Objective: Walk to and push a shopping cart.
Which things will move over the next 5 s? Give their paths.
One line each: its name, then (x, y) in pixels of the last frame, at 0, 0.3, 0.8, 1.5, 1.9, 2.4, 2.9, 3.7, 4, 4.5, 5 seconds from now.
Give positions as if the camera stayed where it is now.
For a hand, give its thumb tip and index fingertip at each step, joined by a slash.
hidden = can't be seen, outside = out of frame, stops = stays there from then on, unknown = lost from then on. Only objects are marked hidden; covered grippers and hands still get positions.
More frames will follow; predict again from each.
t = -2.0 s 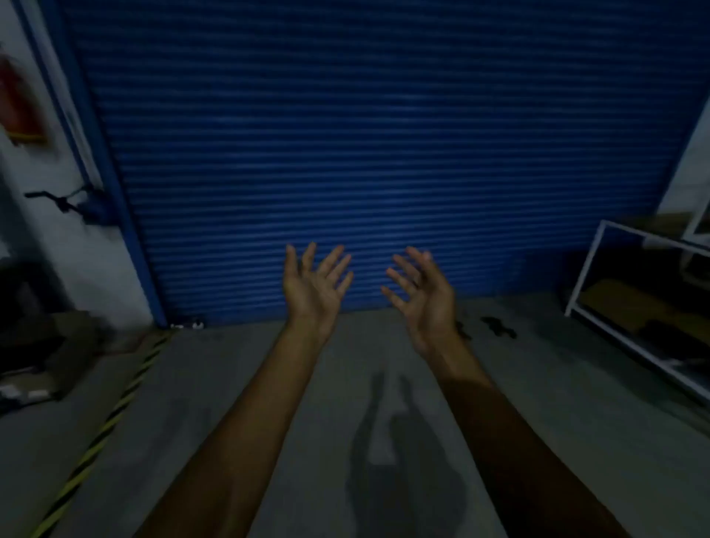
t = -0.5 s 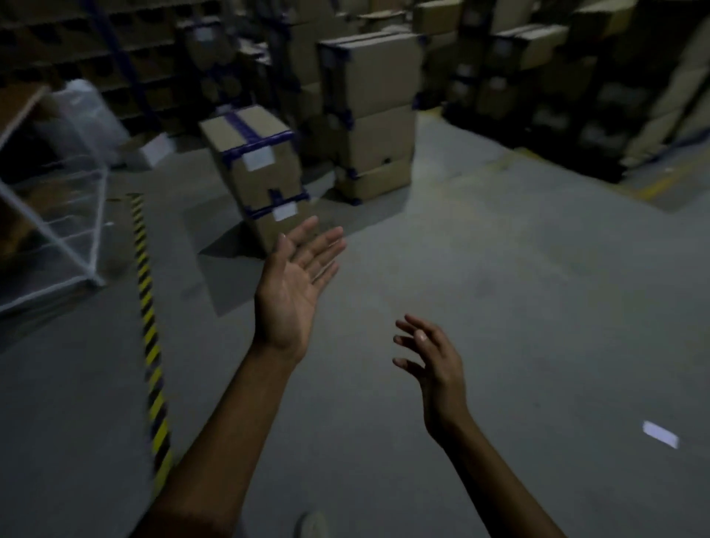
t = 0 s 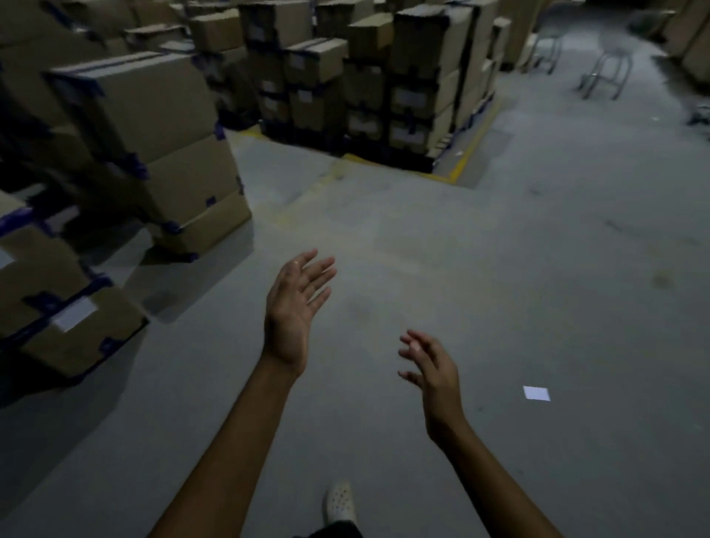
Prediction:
left hand: (298, 264)/(321, 252) (388, 231)/(394, 240) (515, 99)/(522, 106) (574, 91)/(569, 101) (595, 99)/(591, 108) (673, 17)/(673, 20) (645, 48)/(642, 50) outside outside (644, 32)/(641, 36) outside
right hand: (410, 345)/(406, 334) (471, 155)/(469, 147) (545, 141)/(543, 145) (612, 82)/(611, 87) (663, 40)/(665, 38) (665, 79)/(665, 81) (667, 40)/(666, 42) (682, 29)/(678, 35) (667, 36)/(666, 38) outside (670, 10)/(668, 14)

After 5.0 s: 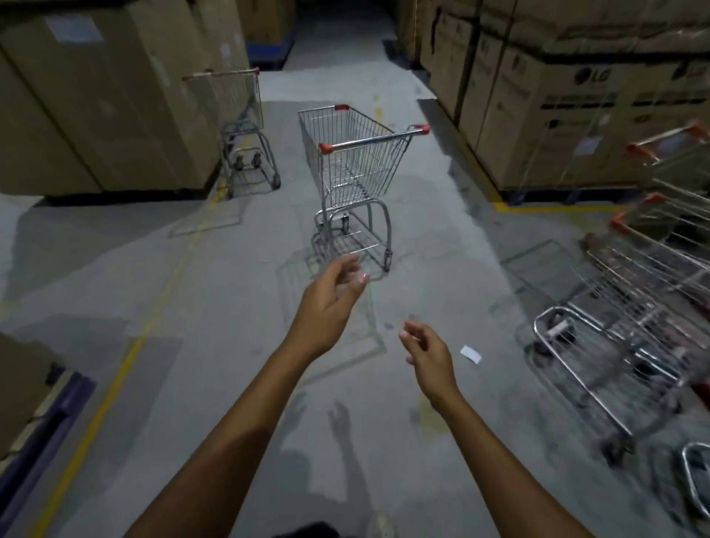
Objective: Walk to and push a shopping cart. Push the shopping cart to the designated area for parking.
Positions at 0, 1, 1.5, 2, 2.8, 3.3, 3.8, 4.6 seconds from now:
metal shopping cart with red handle ends: (355, 177) (355, 177) (337, 180) (336, 189) (311, 201) (268, 215) (221, 243) (161, 308)
left hand: (363, 273)/(362, 258) (361, 122)/(356, 126) (356, 135)/(345, 153) (347, 144)/(340, 160) (330, 156)/(324, 175) (300, 173)/(301, 195) (276, 193)/(281, 217) (252, 221)/(264, 242)
right hand: (402, 331)/(403, 325) (393, 117)/(392, 120) (392, 132)/(397, 139) (387, 142)/(396, 151) (370, 149)/(379, 157) (337, 158)/(347, 165) (303, 168)/(316, 174) (251, 189)/(261, 190)

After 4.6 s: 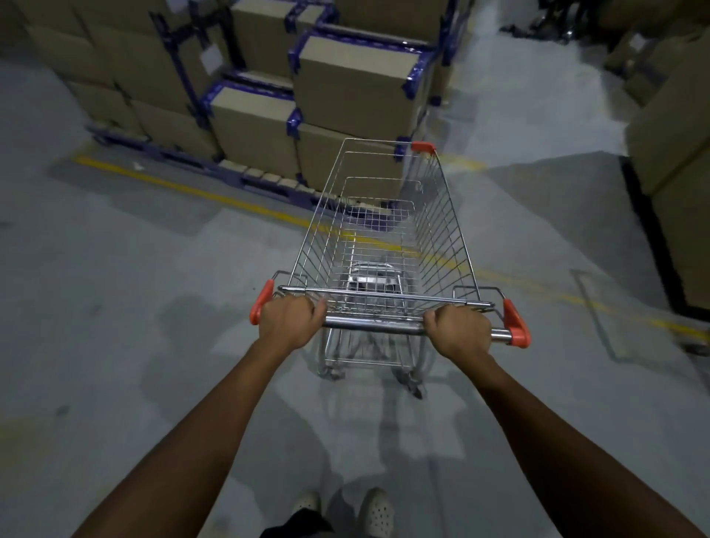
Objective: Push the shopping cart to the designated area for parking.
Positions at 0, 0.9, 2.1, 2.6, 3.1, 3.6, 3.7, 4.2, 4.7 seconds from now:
metal shopping cart with red handle ends: (379, 250) (189, 201) (5, 126) outside outside outside outside outside outside
left hand: (323, 296)/(304, 317) (159, 262)/(158, 296) (17, 171)/(15, 204) outside outside outside outside outside outside
right hand: (430, 309)/(443, 331) (266, 236)/(285, 250) (97, 147)/(119, 154) (6, 126)/(30, 134) outside outside outside outside outside

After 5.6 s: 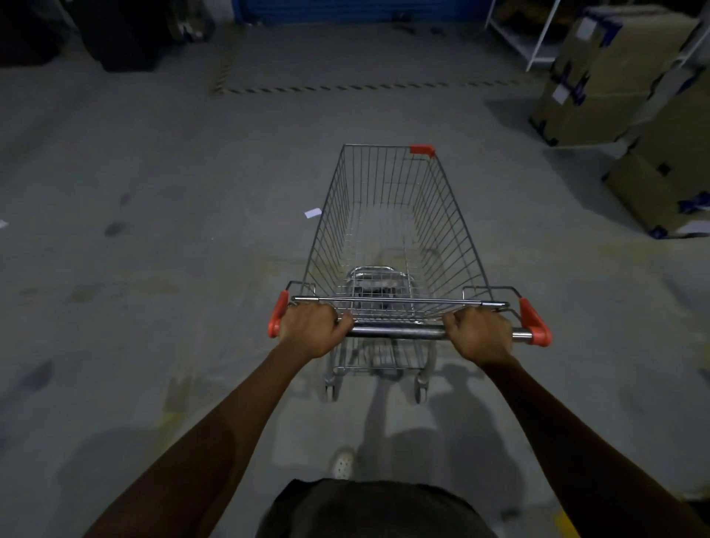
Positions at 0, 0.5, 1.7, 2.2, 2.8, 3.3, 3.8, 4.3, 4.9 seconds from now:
metal shopping cart with red handle ends: (385, 254) (386, 158) (399, 43) (415, 21) outside outside outside outside outside
left hand: (350, 313)/(324, 335) (350, 199)/(335, 213) (380, 65)/(371, 77) (395, 39)/(386, 50) (416, 17)/(409, 25) outside/(427, 5) outside outside outside
right hand: (449, 309)/(462, 328) (437, 194)/(444, 210) (427, 66)/(434, 84) (438, 44)/(444, 55) (456, 16)/(459, 25) (467, 2)/(469, 8) outside outside outside

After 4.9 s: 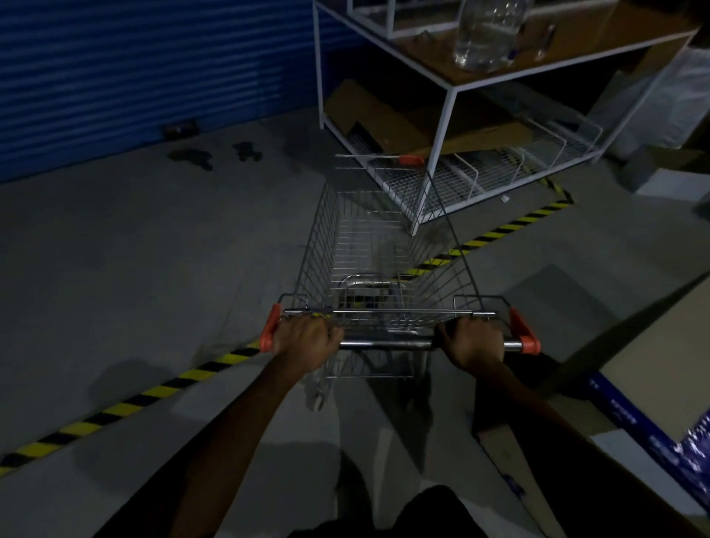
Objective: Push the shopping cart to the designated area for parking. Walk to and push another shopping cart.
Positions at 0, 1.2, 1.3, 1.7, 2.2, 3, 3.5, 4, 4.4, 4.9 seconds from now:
metal shopping cart with red handle ends: (375, 264) (390, 116) (387, 111) (384, 94) (336, 191) (336, 191) hidden hidden hidden hidden
left hand: (337, 324)/(321, 339) (379, 150)/(369, 168) (376, 144)/(368, 160) (378, 125)/(370, 141) (371, 101)/(366, 107) (273, 148)/(242, 163) (193, 363)/(151, 432) outside unknown
right hand: (434, 325)/(453, 338) (436, 139)/(445, 150) (432, 133)/(441, 145) (428, 119)/(435, 130) (412, 103)/(411, 106) (285, 160)/(264, 168) (200, 324)/(166, 343) outside outside unknown

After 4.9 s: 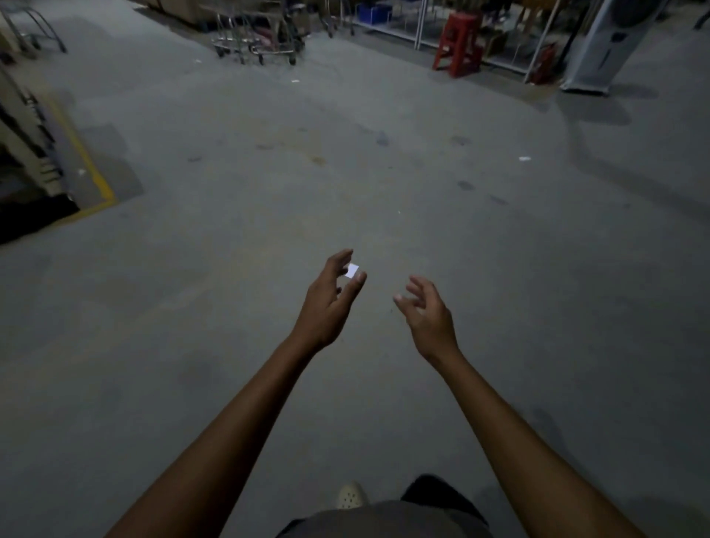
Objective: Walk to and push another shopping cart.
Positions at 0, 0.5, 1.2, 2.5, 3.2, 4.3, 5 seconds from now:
left hand: (363, 271)/(355, 250) (347, 197)/(341, 204) (313, 31)/(309, 32) outside (271, 13)/(269, 21) outside outside
right hand: (394, 294)/(408, 278) (381, 80)/(389, 68) (337, 110)/(342, 110) (304, 42)/(308, 45) outside outside outside

